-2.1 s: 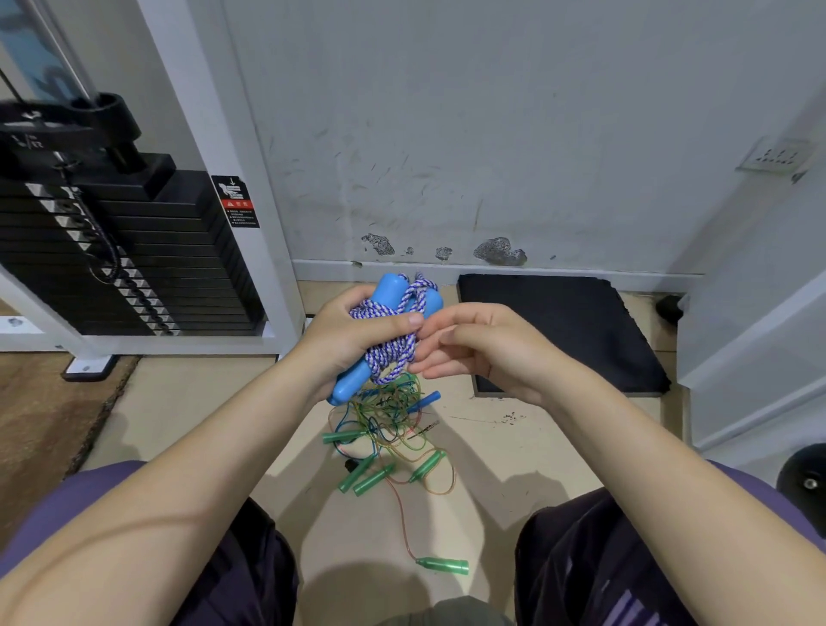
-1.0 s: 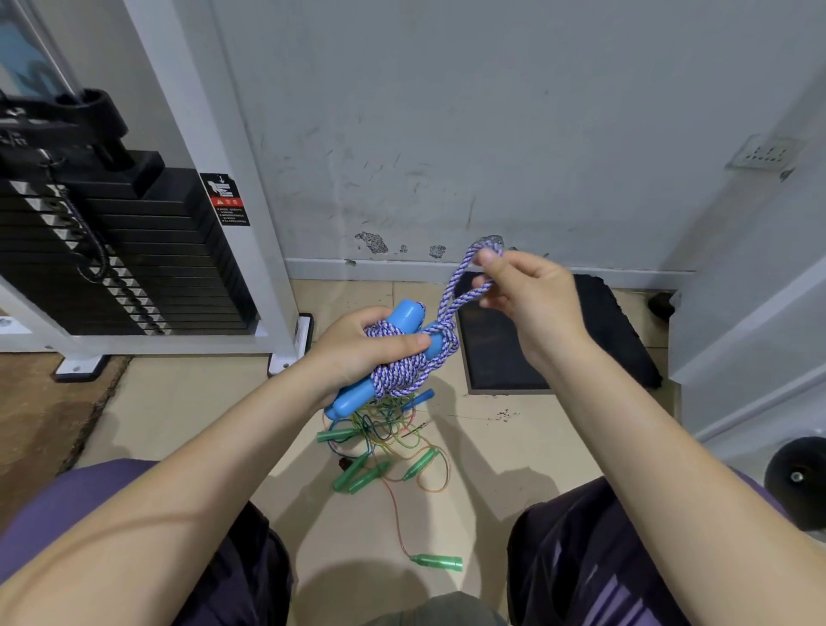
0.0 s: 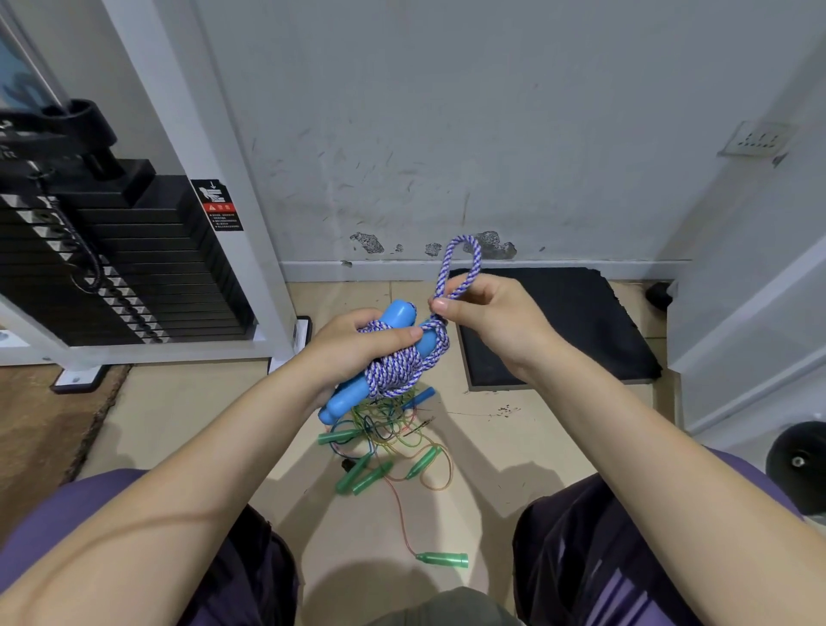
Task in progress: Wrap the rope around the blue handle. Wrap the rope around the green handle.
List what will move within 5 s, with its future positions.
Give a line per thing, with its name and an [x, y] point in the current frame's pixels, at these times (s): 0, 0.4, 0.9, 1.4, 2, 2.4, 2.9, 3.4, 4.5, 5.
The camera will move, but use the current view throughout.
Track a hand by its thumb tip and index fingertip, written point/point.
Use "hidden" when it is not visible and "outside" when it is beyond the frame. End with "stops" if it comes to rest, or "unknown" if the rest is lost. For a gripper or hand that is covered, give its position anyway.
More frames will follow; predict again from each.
purple-white jump rope with blue handles: [394, 360] [401, 362] [394, 341] [395, 360] [399, 379] [409, 388] [428, 361] [477, 329] [515, 393] [529, 423]
left hand: [426, 335]/[410, 332] [431, 340]/[425, 344] [410, 301]/[402, 297] [424, 347]/[419, 317] [441, 356]/[436, 315] [453, 360]/[452, 345] [477, 355]/[449, 311] [463, 321]/[455, 358] [498, 390]/[486, 389] [385, 411]/[360, 393]
right hand: [435, 308]/[436, 301] [495, 252]/[500, 257] [428, 314]/[434, 313] [421, 291]/[421, 293] [430, 286]/[420, 295] [445, 274]/[438, 288] [419, 320]/[436, 316] [491, 301]/[488, 311] [532, 380]/[539, 390] [414, 402]/[427, 399]

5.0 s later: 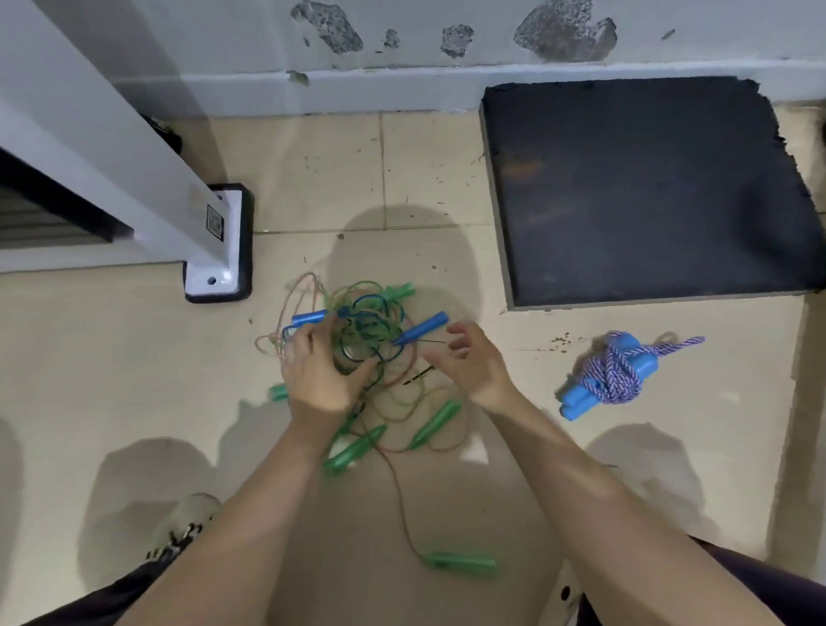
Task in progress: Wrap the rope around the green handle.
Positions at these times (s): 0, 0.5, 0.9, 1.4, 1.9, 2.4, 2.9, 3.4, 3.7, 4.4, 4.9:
pink jump rope with green handles: [410, 458] [401, 455] [376, 540] hidden hidden hidden hidden hidden hidden hidden hidden
tangle of green and blue jump ropes: [361, 342] [371, 344] [260, 254] outside outside outside hidden hidden hidden hidden hidden
left hand: [374, 358]/[333, 324] [362, 330]/[354, 337] outside unknown
right hand: [421, 349]/[443, 333] [381, 320]/[382, 325] [431, 193]/[449, 216] unknown

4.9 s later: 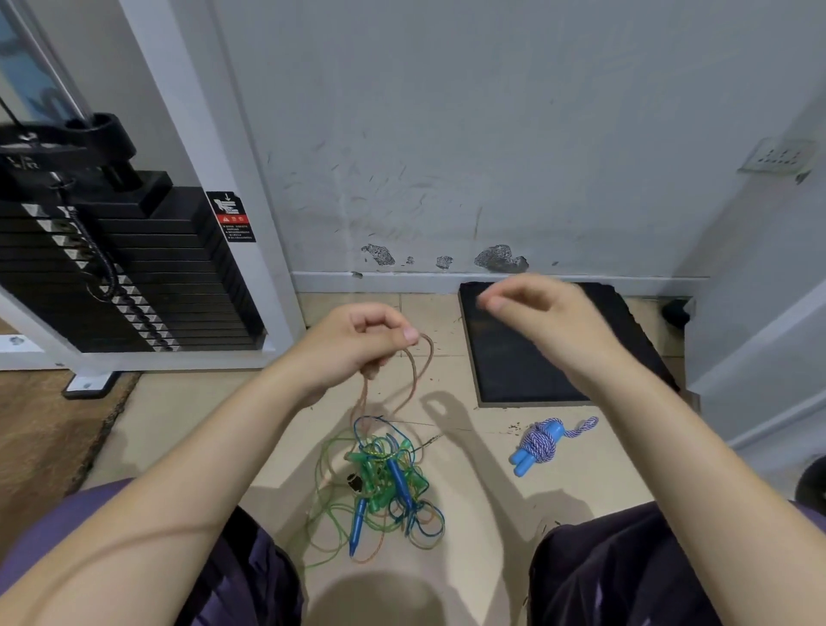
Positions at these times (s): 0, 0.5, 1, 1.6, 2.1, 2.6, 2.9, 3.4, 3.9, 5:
pink jump rope with green handles: [394, 374] [424, 359] [412, 375] [423, 355] [422, 346] [426, 363] [407, 336] [407, 376] [377, 386] [365, 395]
tangle of green and blue jump ropes: [379, 484] [379, 484] [379, 484] [379, 484] [375, 508] stops
left hand: [413, 335]/[410, 342] [403, 337]/[413, 333] [423, 350]/[434, 352] [410, 358]/[419, 368] [412, 329]/[419, 339] [407, 367]/[414, 370] [392, 337]/[393, 358] [425, 350]/[429, 367] [415, 356]/[413, 376] [420, 349]/[430, 367]
right hand: [488, 306]/[483, 299] [474, 297]/[474, 301] [429, 360]/[428, 332] [474, 296]/[475, 303] [462, 309]/[457, 296] [450, 334]/[458, 350] [507, 280]/[495, 305] [420, 360]/[424, 364] [444, 340]/[441, 335] [432, 345]/[440, 331]

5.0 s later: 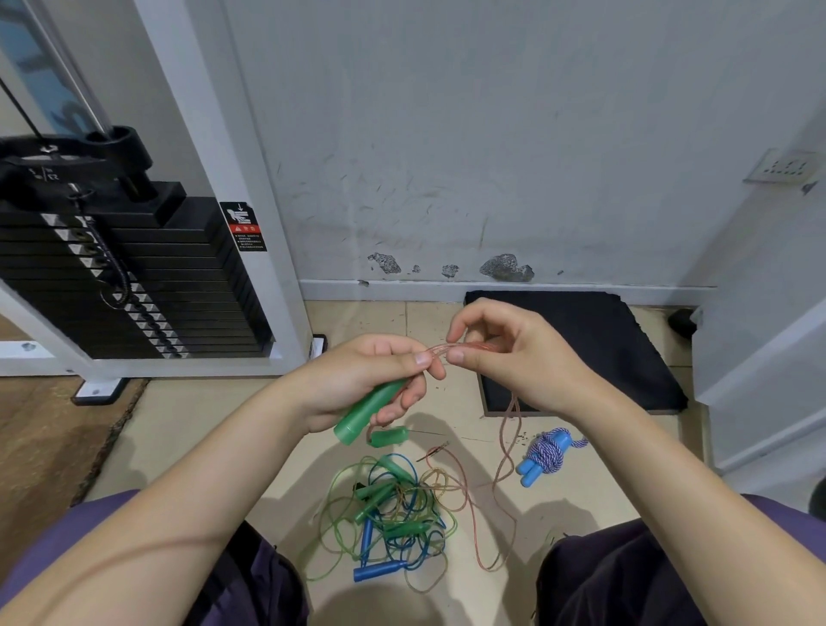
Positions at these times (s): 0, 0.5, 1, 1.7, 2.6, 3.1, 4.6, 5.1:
pink jump rope with green handles: [378, 404] [371, 397] [379, 407] [375, 399] [424, 377] [406, 303] [438, 372] [439, 372]
left hand: [433, 358]/[443, 377] [426, 359]/[432, 377] [429, 368]/[437, 384] [427, 381]/[429, 370] [439, 403]/[430, 407] [408, 324]/[408, 341] [432, 358]/[449, 396] [445, 364]/[443, 398]
right hand: [445, 354]/[453, 341] [471, 330]/[473, 336] [471, 328]/[467, 337] [498, 334]/[488, 352] [432, 371]/[426, 365] [480, 312]/[486, 310] [448, 329]/[453, 348] [447, 332]/[449, 348]

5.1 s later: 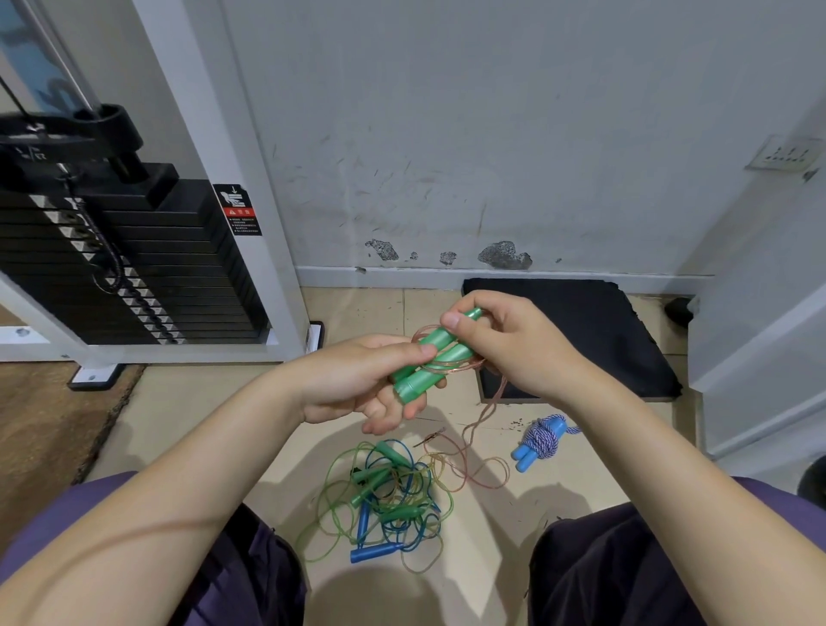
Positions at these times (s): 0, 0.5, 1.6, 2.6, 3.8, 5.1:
pink jump rope with green handles: [435, 356] [385, 269] [438, 339] [430, 370] [399, 314] [414, 289]
left hand: [441, 348]/[439, 382] [377, 281]/[386, 295] [432, 338]/[431, 344] [448, 371]/[423, 391] [403, 314]/[383, 343] [408, 292]/[404, 323]
right hand: [443, 316]/[446, 332] [432, 329]/[432, 334] [463, 300]/[460, 311] [427, 321]/[436, 345] [423, 332]/[440, 349] [429, 336]/[419, 320]

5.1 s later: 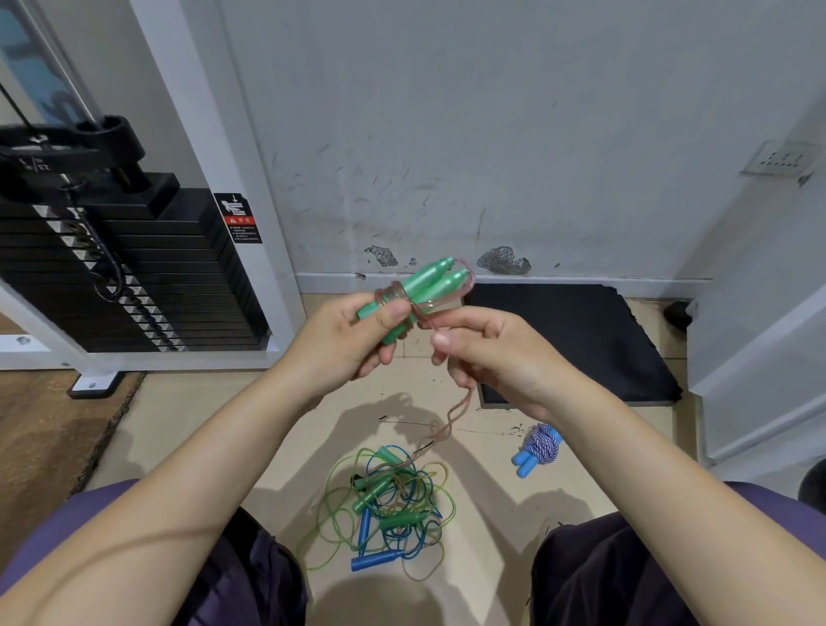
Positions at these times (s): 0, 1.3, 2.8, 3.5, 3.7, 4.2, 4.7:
pink jump rope with green handles: [413, 296] [430, 335] [432, 380] [438, 377] [440, 381] [421, 316] [368, 291]
left hand: [407, 299]/[403, 330] [433, 346]/[422, 364] [440, 402]/[426, 405] [449, 387]/[423, 416] [446, 385]/[428, 433] [427, 333]/[411, 381] [385, 294]/[375, 337]
right hand: [428, 342]/[417, 327] [435, 338]/[438, 330] [431, 371]/[473, 351] [425, 351]/[443, 347] [423, 366]/[442, 354] [470, 310]/[421, 318] [422, 346]/[434, 359]

